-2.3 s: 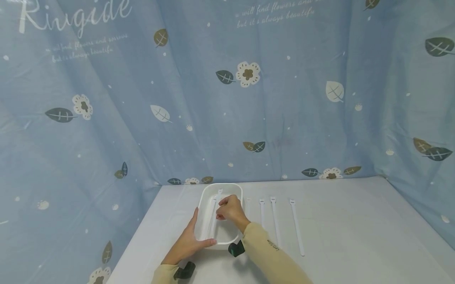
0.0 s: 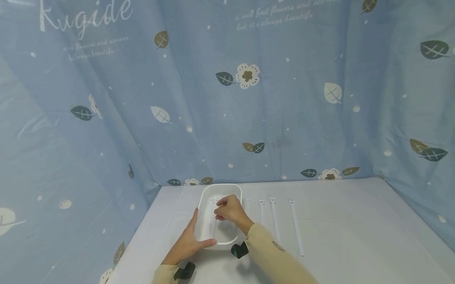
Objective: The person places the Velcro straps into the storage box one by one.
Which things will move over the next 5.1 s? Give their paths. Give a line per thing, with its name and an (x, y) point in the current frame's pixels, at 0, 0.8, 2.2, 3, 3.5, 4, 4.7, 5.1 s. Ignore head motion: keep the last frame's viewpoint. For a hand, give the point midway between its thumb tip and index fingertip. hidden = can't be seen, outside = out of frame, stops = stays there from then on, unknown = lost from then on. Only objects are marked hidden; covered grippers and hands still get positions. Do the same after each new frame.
right hand: (214, 211) (232, 197) (287, 192) (297, 200) (298, 206) (297, 211) (295, 217) (295, 218)

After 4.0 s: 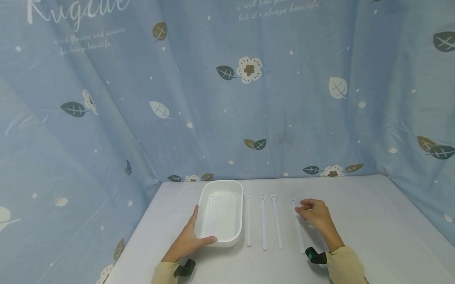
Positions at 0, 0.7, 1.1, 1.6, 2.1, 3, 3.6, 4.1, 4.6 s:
white Velcro strap: (299, 225) (298, 225) (298, 224) (299, 223) (301, 226) (300, 226) (296, 223) (293, 220) (287, 217)
right hand: (299, 209) (297, 215) (297, 216) (298, 215) (301, 219) (301, 217) (298, 214) (296, 212) (290, 208)

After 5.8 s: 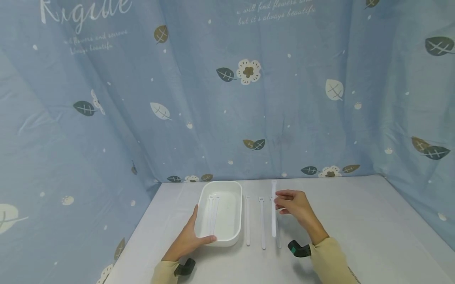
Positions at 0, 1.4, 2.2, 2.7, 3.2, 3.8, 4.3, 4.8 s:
white Velcro strap: (274, 208) (252, 204) (242, 201) (235, 203) (229, 205) (224, 208) (221, 210) (219, 211)
right hand: (275, 199) (253, 194) (243, 193) (235, 194) (230, 196) (224, 199) (221, 200) (219, 201)

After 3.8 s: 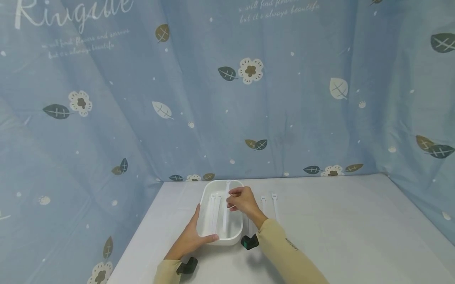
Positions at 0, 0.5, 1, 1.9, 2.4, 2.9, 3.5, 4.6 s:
white Velcro strap: (226, 207) (223, 209) (221, 211) (219, 212) stops
right hand: (226, 198) (224, 199) (221, 200) (220, 203) (220, 203) (220, 203) (220, 199) (252, 188)

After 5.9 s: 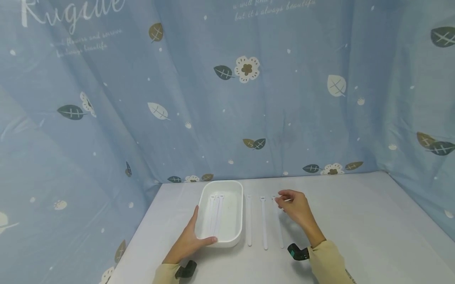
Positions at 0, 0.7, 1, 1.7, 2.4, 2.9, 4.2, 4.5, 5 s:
right hand: (277, 198) (279, 202) (279, 205) (279, 211) (278, 215) (278, 217) (282, 217) (281, 217) (278, 214)

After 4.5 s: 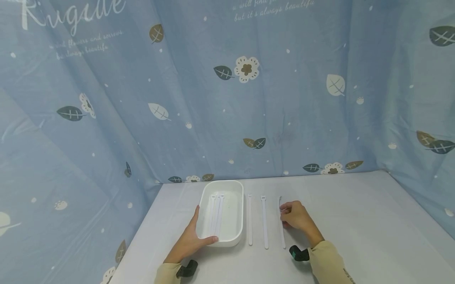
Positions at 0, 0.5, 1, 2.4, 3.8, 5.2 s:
white Velcro strap: (282, 222) (279, 220) (274, 217) (257, 205) (235, 204) (225, 208)
right hand: (281, 216) (278, 213) (275, 210) (257, 197) (234, 197) (224, 201)

